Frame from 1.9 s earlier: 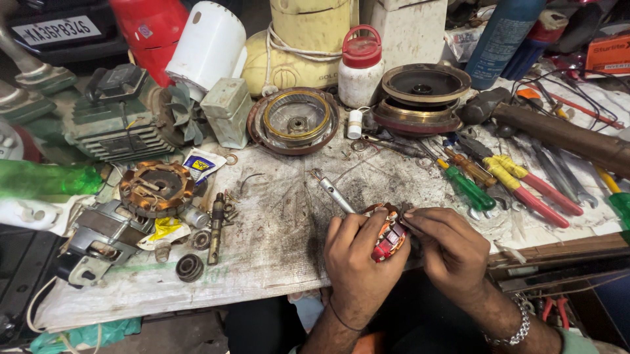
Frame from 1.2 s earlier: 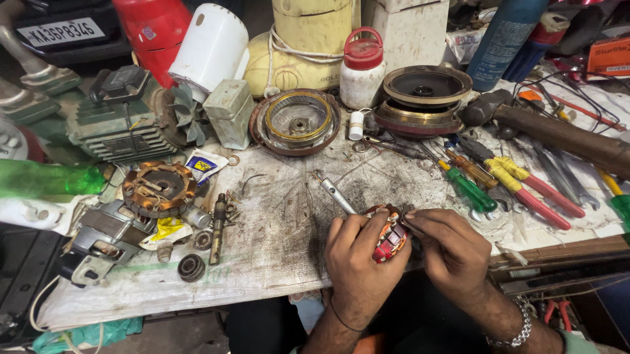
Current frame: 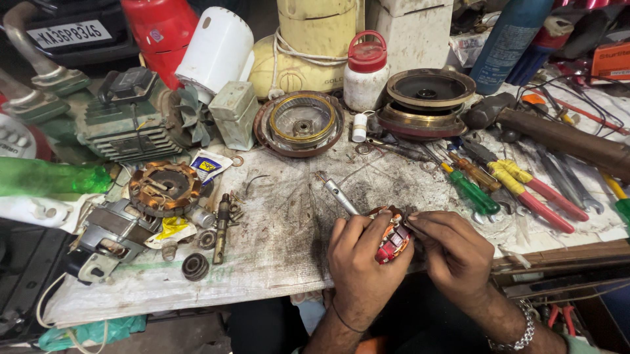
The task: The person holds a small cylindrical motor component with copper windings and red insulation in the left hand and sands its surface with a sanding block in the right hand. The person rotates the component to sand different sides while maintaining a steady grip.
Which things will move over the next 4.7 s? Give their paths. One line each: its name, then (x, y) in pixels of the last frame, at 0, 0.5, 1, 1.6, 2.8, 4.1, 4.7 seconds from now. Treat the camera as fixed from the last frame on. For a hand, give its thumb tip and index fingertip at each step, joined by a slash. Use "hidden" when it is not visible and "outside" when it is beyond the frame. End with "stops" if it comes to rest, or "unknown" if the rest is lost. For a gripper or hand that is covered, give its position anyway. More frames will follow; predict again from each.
small copper-wound stator with red insulation and metal shaft: (392, 239) (387, 238) (386, 241) (380, 240) (379, 239) (372, 237) (371, 237)
folded reddish-brown sandpaper: (411, 216) (405, 216) (405, 218) (399, 217) (400, 218) (392, 229) (391, 230)
left hand: (405, 236)/(389, 213) (399, 233)/(385, 211) (399, 237)/(383, 215) (396, 236)/(378, 215) (393, 236)/(377, 214) (386, 241)/(372, 216) (385, 239)/(372, 216)
right hand: (421, 229)/(415, 218) (416, 227)/(412, 217) (416, 230)/(410, 220) (414, 231)/(406, 219) (411, 232)/(406, 220) (404, 248)/(393, 236) (405, 247)/(393, 235)

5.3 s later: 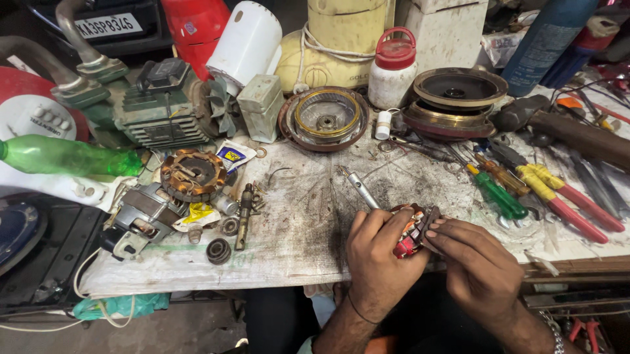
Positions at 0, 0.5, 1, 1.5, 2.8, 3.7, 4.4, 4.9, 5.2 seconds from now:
small copper-wound stator with red insulation and metal shaft: (408, 232) (406, 233) (405, 233) (400, 235) (410, 235) (415, 231) (418, 234) (421, 235) (424, 236)
folded reddish-brown sandpaper: (430, 225) (428, 228) (427, 229) (425, 223) (429, 239) (436, 230) (447, 234) (442, 235) (450, 217)
left hand: (424, 234)/(412, 209) (420, 238)/(409, 209) (416, 240)/(407, 210) (417, 238)/(404, 209) (422, 253)/(411, 213) (428, 245)/(419, 207) (431, 242)/(422, 207) (439, 239)/(428, 209) (443, 239)/(426, 208)
right hand: (446, 248)/(435, 232) (447, 247)/(434, 233) (445, 250)/(431, 235) (443, 238)/(434, 228) (447, 255)/(433, 248) (436, 247)/(429, 238) (448, 244)/(444, 240) (471, 251)/(450, 244) (475, 243)/(458, 231)

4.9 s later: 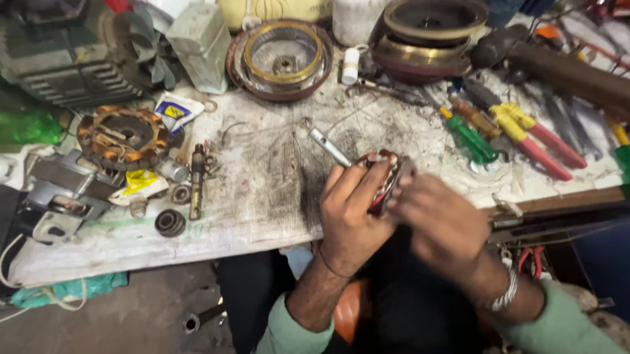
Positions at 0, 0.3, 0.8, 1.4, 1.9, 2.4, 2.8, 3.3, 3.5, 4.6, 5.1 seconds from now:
small copper-wound stator with red insulation and metal shaft: (382, 183) (385, 184) (380, 184) (386, 175) (379, 172) (394, 180) (393, 182) (400, 187) (401, 185) (400, 178) (400, 175)
folded reddish-brown sandpaper: (401, 181) (408, 164) (406, 174) (435, 148) (452, 140) (426, 151) (418, 166) (420, 161) (422, 159) (414, 184) (417, 179)
left hand: (398, 185)/(388, 159) (401, 185)/(386, 158) (398, 190)/(385, 158) (412, 186)/(386, 153) (400, 182)/(377, 151) (415, 183)/(399, 148) (409, 188)/(400, 153) (411, 185)/(399, 155) (415, 193)/(401, 157) (412, 186)/(406, 155) (405, 190)/(404, 154)
right hand: (425, 193)/(407, 189) (429, 186)/(414, 176) (414, 186)/(403, 180) (442, 151)/(443, 139) (477, 134)/(474, 121) (441, 160)/(439, 150) (420, 178)/(413, 170) (441, 191)/(428, 176) (423, 179)/(417, 168) (428, 199)/(420, 195) (408, 197)/(413, 188)

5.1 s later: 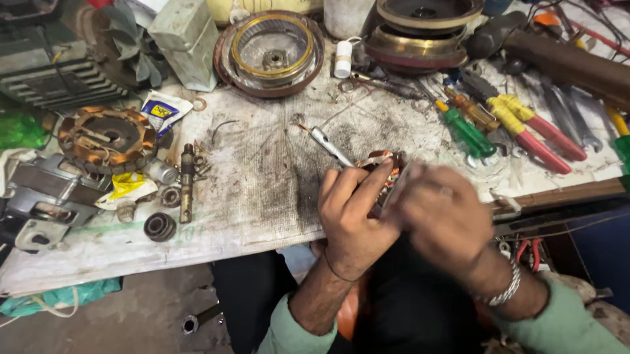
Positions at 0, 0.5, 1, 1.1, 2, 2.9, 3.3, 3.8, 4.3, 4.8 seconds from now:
folded reddish-brown sandpaper: (403, 187) (413, 166) (411, 169) (411, 174) (405, 161) (400, 173) (405, 163) (407, 154) (403, 160) (405, 160)
left hand: (392, 196)/(389, 162) (397, 194)/(389, 160) (401, 194)/(391, 158) (397, 194)/(390, 158) (401, 184)/(385, 157) (392, 184)/(381, 148) (397, 182)/(384, 148) (399, 180)/(385, 146) (392, 173)/(382, 146) (399, 171)/(384, 142)
right hand: (394, 204)/(398, 196) (407, 190)/(408, 181) (406, 192)/(409, 184) (398, 194)/(407, 183) (428, 174)/(411, 157) (391, 187)/(392, 180) (401, 175)/(404, 167) (427, 182)/(408, 165) (422, 193)/(406, 187) (432, 192)/(406, 183)

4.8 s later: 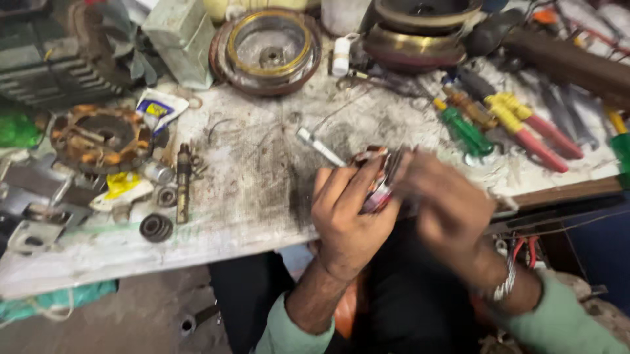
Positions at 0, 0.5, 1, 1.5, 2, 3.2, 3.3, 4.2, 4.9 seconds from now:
folded reddish-brown sandpaper: (399, 167) (403, 163) (406, 162) (458, 135) (456, 139) (451, 169) (455, 175) (412, 155) (411, 166)
left hand: (393, 179)/(379, 151) (397, 182)/(383, 153) (398, 187)/(385, 158) (400, 181)/(380, 153) (401, 183)/(379, 153) (395, 184)/(378, 153) (399, 182)/(380, 154) (403, 183)/(379, 154) (395, 195)/(385, 160)
right hand: (425, 199)/(400, 191) (427, 197)/(406, 185) (432, 190)/(412, 174) (479, 128)/(468, 112) (469, 149)/(462, 117) (479, 166)/(475, 145) (485, 170)/(482, 138) (418, 165)/(416, 153) (427, 180)/(411, 179)

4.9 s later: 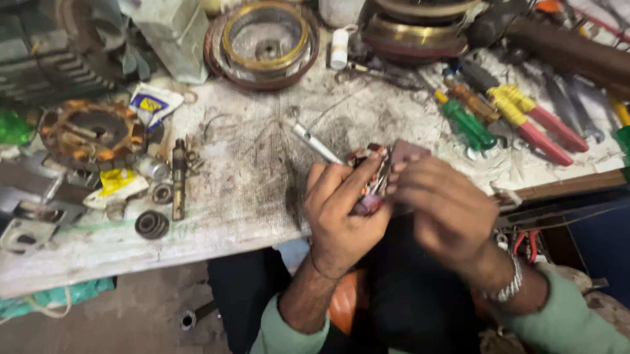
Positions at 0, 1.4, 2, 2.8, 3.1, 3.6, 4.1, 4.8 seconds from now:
small copper-wound stator with red insulation and metal shaft: (371, 183) (381, 183) (383, 182) stops
left hand: (390, 190)/(380, 154) (394, 192)/(388, 156) (397, 197)/(395, 153) (400, 195)/(395, 152) (402, 190)/(390, 151) (401, 189)/(389, 152) (401, 184)/(395, 149) (395, 187)/(393, 153)
right hand: (422, 174)/(406, 173) (411, 188)/(403, 179) (419, 191)/(410, 183) (425, 189)/(409, 177) (426, 184)/(417, 174) (432, 180)/(420, 173) (420, 189)/(410, 179) (429, 189)/(417, 181)

